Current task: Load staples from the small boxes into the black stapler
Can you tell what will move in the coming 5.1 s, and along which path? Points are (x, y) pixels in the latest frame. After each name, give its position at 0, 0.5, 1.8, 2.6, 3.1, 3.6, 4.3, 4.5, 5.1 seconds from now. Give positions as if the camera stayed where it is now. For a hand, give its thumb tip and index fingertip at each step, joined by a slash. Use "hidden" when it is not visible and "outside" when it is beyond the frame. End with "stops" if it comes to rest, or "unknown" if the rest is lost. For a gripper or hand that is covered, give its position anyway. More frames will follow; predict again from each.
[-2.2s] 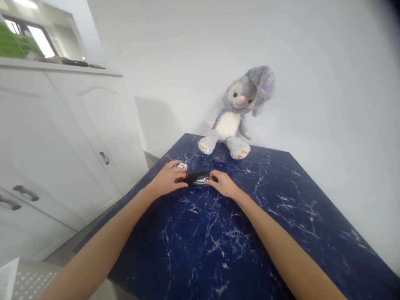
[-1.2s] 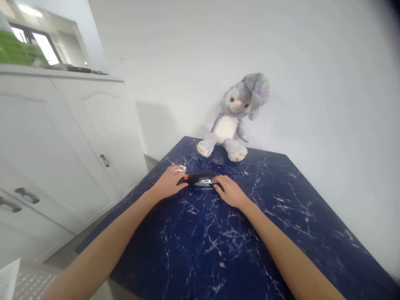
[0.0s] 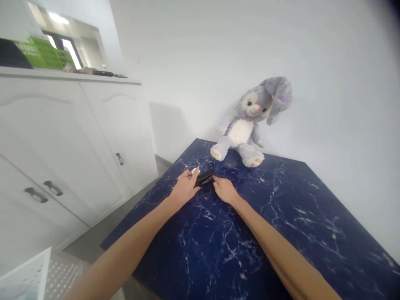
black stapler with orange button: (205, 178) (214, 182) (214, 182) (214, 182) (214, 182) (214, 182) (207, 179) (208, 179) (208, 182)
red and white staple box: hidden hidden (200, 174) (203, 178) (203, 174) (198, 170) (176, 168) (178, 172) (178, 172)
left hand: (199, 188)/(200, 169) (198, 180)/(196, 172) (201, 178)/(202, 168) (203, 179)/(205, 172) (202, 178)/(205, 171) (200, 175)/(198, 167) (176, 169)/(177, 165) (178, 170)/(180, 169) (186, 173)/(182, 169)
right hand: (216, 182)/(211, 179) (224, 179)/(221, 178) (226, 172)/(224, 169) (219, 172)/(218, 171) (216, 173)/(215, 170) (216, 175)/(214, 167) (214, 183)/(217, 172) (212, 185)/(218, 169) (213, 186)/(220, 167)

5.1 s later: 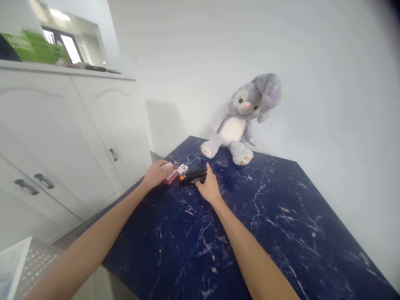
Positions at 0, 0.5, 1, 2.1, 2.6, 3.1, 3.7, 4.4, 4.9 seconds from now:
black stapler with orange button: (193, 177) (193, 177) (195, 175) (195, 175) (195, 175) (219, 211) (222, 211) stops
red and white staple box: (171, 177) (171, 177) hidden (191, 198) (214, 244) stops
red and white staple box: (167, 167) (170, 163) (190, 223) stops
red and white staple box: hidden hidden hidden (171, 176) hidden hidden (202, 201) (201, 198) (212, 197)
small white box with stapler picture: (182, 168) (182, 168) (182, 168) (182, 168) (186, 167) (218, 199) (229, 203) stops
left hand: (172, 167)/(170, 164) (172, 166)/(173, 161) (179, 174)/(180, 167) (192, 203)/(192, 200) (190, 178)/(189, 168) (212, 219)/(216, 206) (207, 211)/(217, 199) (194, 207)/(204, 192) (205, 206)/(208, 203)
right hand: (199, 181)/(207, 163) (208, 180)/(213, 167) (220, 213)/(221, 196) (223, 222)/(224, 203) (222, 223)/(219, 206) (237, 218)/(236, 201) (237, 223)/(234, 221) (237, 224)/(237, 225) (237, 224)/(235, 216)

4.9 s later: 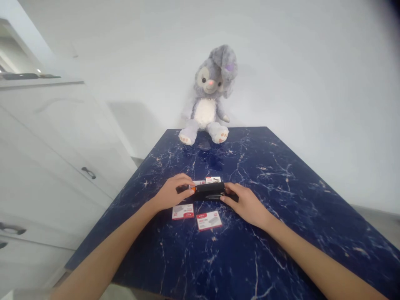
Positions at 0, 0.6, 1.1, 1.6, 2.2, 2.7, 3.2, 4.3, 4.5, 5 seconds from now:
black stapler with orange button: (209, 191) (210, 193) (208, 193) (202, 187) (202, 187) (201, 187) (208, 182) stops
red and white staple box: (209, 220) (209, 220) (209, 220) (209, 220) (209, 222) (216, 210) (216, 204) (203, 194) (203, 193) (197, 186)
left hand: (192, 191)/(195, 187) (194, 198)/(194, 190) (195, 200)/(194, 191) (187, 193)/(187, 185) (187, 191)/(190, 184) (188, 189)/(191, 182) (205, 215)/(205, 199) (191, 196)/(193, 194) (190, 195)/(191, 193) (185, 188)/(184, 186)
right hand: (224, 196)/(221, 190) (223, 201)/(220, 183) (223, 200)/(221, 188) (230, 195)/(228, 189) (217, 227)/(209, 211) (219, 218)/(213, 190) (220, 211)/(222, 183) (221, 209)/(220, 186) (221, 208)/(218, 194) (224, 204)/(220, 195)

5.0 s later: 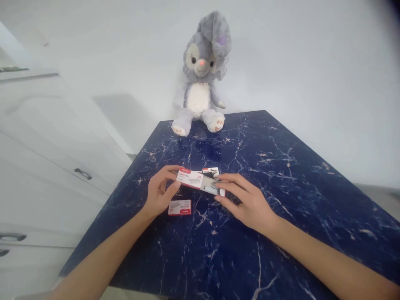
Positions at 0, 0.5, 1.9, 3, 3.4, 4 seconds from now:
red and white staple box: (193, 179) (194, 181) (197, 184) (198, 186) stops
left hand: (178, 183)/(177, 182) (184, 185)/(182, 186) (187, 188)/(183, 192) (190, 191)/(190, 196) stops
right hand: (222, 197)/(217, 187) (222, 196)/(213, 185) (223, 196)/(214, 190) (223, 195)/(216, 195) (222, 196)/(219, 197) (222, 195)/(220, 198)

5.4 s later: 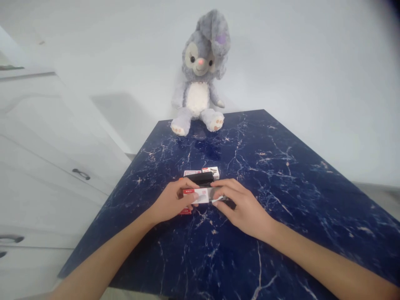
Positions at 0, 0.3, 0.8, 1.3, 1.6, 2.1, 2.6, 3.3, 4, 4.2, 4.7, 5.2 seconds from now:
red and white staple box: (198, 196) (199, 205) (202, 202) (212, 226) (212, 230) stops
left hand: (199, 196)/(197, 192) (200, 202)/(196, 202) (199, 201)/(200, 199) (205, 216)/(208, 214) (192, 206)/(199, 203) (193, 211)/(194, 213) (212, 209)/(213, 210) (186, 186)/(188, 172) (185, 186)/(188, 173) (185, 187)/(187, 173) (188, 192)/(191, 175) (191, 194)/(194, 179)
right hand: (219, 201)/(216, 202) (217, 205)/(217, 205) (231, 177)/(234, 176) (232, 176)/(229, 172) (235, 174)/(232, 169) (231, 178)/(226, 172) (228, 182)/(222, 176) (226, 182)/(221, 180) (225, 185)/(219, 181) (233, 183)/(227, 173) (233, 198)/(220, 180) (230, 208)/(215, 174)

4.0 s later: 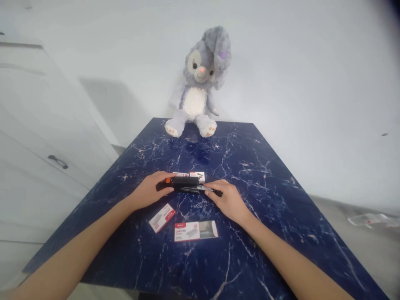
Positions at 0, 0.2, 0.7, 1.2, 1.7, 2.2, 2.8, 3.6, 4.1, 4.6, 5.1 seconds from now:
black stapler with orange button: (184, 182) (183, 184) (183, 184) (184, 186) (194, 192) (195, 195) (195, 195) (195, 196) (197, 195) (196, 196) (200, 197)
red and white staple box: (181, 174) (181, 174) (181, 174) (181, 174) (181, 174) (181, 174) (181, 174) (178, 176) (177, 185) (181, 206) (187, 201)
left hand: (171, 188)/(175, 176) (171, 189)/(174, 175) (173, 194)/(178, 178) (176, 196)/(181, 182) (181, 208)/(190, 190) (173, 247)/(174, 228) (182, 252)/(179, 230) (179, 203)/(184, 182) (178, 193)/(177, 182) (186, 214)/(182, 206) (184, 217)/(187, 191)
right hand: (208, 191)/(203, 186) (215, 189)/(212, 179) (214, 204)/(204, 186) (210, 213)/(201, 180) (212, 194)/(211, 188) (215, 231)/(214, 232) (206, 223)/(206, 205) (201, 189)/(203, 178) (204, 189)/(201, 183) (204, 190)/(202, 183) (212, 198)/(221, 205)

